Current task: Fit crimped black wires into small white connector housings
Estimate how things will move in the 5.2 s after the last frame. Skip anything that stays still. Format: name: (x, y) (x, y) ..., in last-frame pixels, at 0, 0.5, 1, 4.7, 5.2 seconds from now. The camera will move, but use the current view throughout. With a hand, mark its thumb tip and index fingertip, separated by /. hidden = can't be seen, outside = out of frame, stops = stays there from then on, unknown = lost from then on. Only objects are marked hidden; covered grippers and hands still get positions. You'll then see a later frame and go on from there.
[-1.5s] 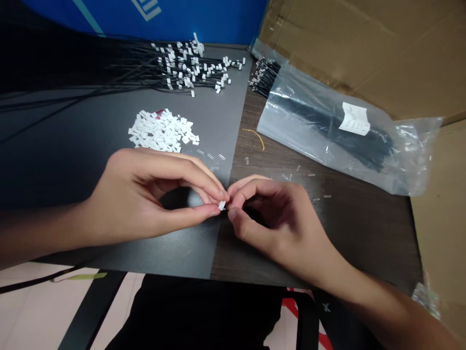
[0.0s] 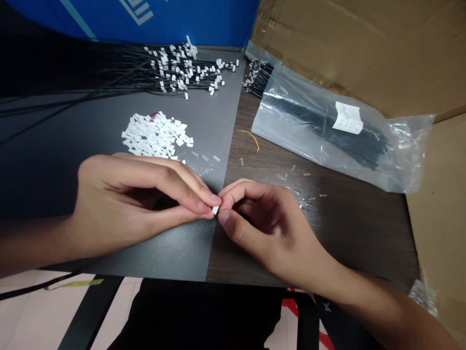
left hand: (215, 205)/(205, 222) (225, 213)/(214, 229) (217, 223)/(210, 235) unknown
right hand: (189, 237)/(223, 221) (188, 241)/(223, 229) (194, 241)/(224, 232) unknown

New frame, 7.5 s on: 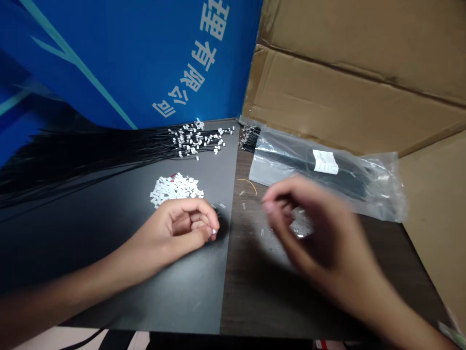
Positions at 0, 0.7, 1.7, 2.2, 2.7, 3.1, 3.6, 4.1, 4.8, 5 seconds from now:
white connector housing: (214, 231) (221, 255) (218, 255) (217, 256) (219, 251) (220, 247) (222, 242) (220, 241) (221, 241) (222, 244)
crimped black wire: hidden (309, 257) (322, 272) (313, 257) (248, 251) (267, 253) (233, 244) (232, 246) (230, 250) (229, 249)
left hand: (220, 234)/(206, 238) (228, 255)/(219, 262) (218, 257)/(229, 266) (228, 261)/(228, 264) (226, 254)/(223, 260) (227, 254)/(226, 261) (229, 252)/(232, 243) (231, 245)/(224, 244) (234, 253)/(233, 241) (237, 258)/(233, 248)
right hand: (262, 206)/(261, 215) (232, 249)/(230, 258) (216, 271)/(231, 277) (232, 255)/(231, 263) (234, 249)/(229, 257) (231, 251)/(229, 264) (226, 257)/(237, 261) (228, 259)/(236, 263) (229, 257)/(235, 268) (228, 255)/(233, 264)

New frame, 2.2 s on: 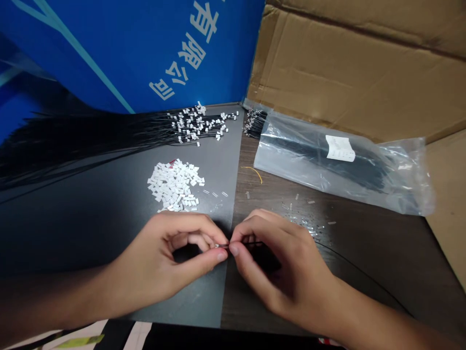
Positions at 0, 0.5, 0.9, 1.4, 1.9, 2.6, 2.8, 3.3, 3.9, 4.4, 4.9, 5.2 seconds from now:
white connector housing: (217, 245) (219, 240) (220, 236) (222, 231) (221, 229) (222, 229) (223, 232) (225, 235) (225, 243) stops
crimped black wire: (328, 248) (252, 241) (272, 243) (234, 233) (233, 235) (231, 239) (230, 238) (231, 241) (231, 245) hidden hidden hidden
left hand: (229, 251)/(229, 255) (227, 244)/(223, 250) (228, 243)/(227, 251) (230, 241)/(233, 232) (232, 233)/(225, 233) (236, 242)/(235, 230) (239, 247)/(235, 237) (233, 248)/(236, 241) (227, 246)/(238, 247) (226, 241)/(241, 250) (231, 243)/(238, 248) (230, 243)/(238, 246)
right hand: (234, 245)/(232, 253) (235, 238)/(231, 247) (233, 240)/(230, 255) (226, 246)/(239, 251) (228, 249)/(238, 253) (230, 246)/(237, 258) (229, 244)/(234, 255) (229, 252)/(235, 259) (232, 259)/(240, 266) (225, 260)/(235, 257) (213, 258)/(234, 254) (209, 260)/(236, 258)

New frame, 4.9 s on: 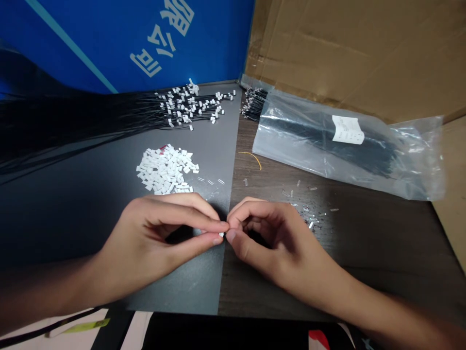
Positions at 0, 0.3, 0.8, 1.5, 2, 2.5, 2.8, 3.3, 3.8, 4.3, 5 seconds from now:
white connector housing: (221, 234) (221, 234) (222, 234) (194, 189) (142, 99) (110, 42) hidden hidden hidden hidden hidden
crimped black wire: hidden hidden hidden (224, 218) (133, 115) (55, 26) hidden hidden hidden hidden hidden
white connector housing: hidden hidden hidden hidden hidden hidden hidden hidden (183, 213) (221, 223) (219, 237)
crimped black wire: hidden hidden hidden hidden hidden hidden (283, 60) (296, 89) (315, 130) (345, 193) (339, 227)
left hand: (226, 233)/(234, 238) (225, 233)/(233, 236) (226, 233)/(234, 238) (218, 197)/(206, 198) unknown
right hand: (206, 249)/(228, 245) (201, 252)/(231, 248) (204, 249)/(228, 247) (202, 260)/(215, 248) (249, 143)/(241, 150) (258, 116)/(246, 118) (270, 54)/(254, 63) unknown

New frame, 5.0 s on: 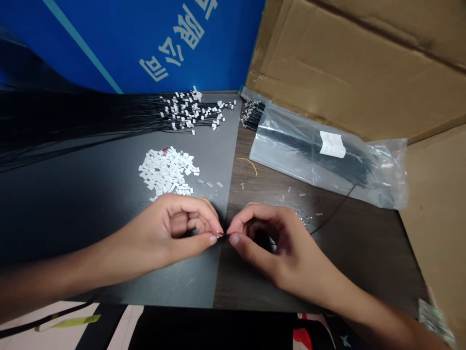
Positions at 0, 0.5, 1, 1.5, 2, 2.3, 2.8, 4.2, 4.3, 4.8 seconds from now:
crimped black wire: (320, 227) (321, 235) (321, 236) (317, 236) (315, 236) (314, 238) (315, 238) (312, 247) stops
left hand: (220, 239)/(210, 245) (227, 246)/(225, 245) (227, 232)/(220, 232) (225, 237)/(227, 235) (225, 239)/(224, 234) (226, 238)/(226, 237) (226, 235)/(236, 243) (224, 236)/(231, 249) (224, 236)/(229, 250) (225, 237)/(238, 243)
right hand: (211, 252)/(228, 246) (209, 255)/(232, 245) (211, 250)/(234, 246) (225, 250)/(233, 251) (228, 248)/(233, 251) (233, 248)/(234, 253) (227, 251)/(235, 254) (204, 256)/(231, 255) stops

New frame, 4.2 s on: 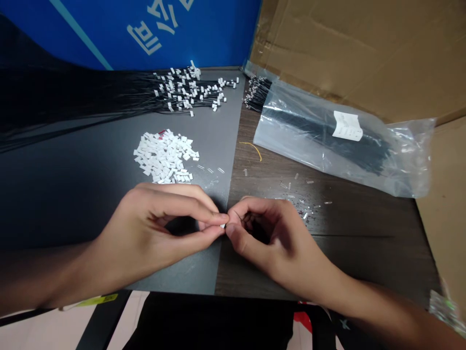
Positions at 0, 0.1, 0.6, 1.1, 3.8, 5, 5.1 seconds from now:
crimped black wire: (324, 235) (324, 235) (328, 235) (338, 239) hidden hidden hidden
crimped black wire: hidden hidden hidden hidden hidden (362, 250) (371, 256)
left hand: (225, 224)/(231, 237) (225, 223)/(230, 238) (226, 224)/(239, 231) (224, 219)/(236, 225) (210, 158)/(203, 163) (232, 214)/(236, 220) (229, 211)/(239, 222)
right hand: (202, 244)/(232, 243) (201, 245)/(232, 243) (200, 243)/(232, 239) (206, 236)/(231, 236) (274, 157)/(273, 159) (225, 222)/(235, 219) (221, 226)/(233, 227)

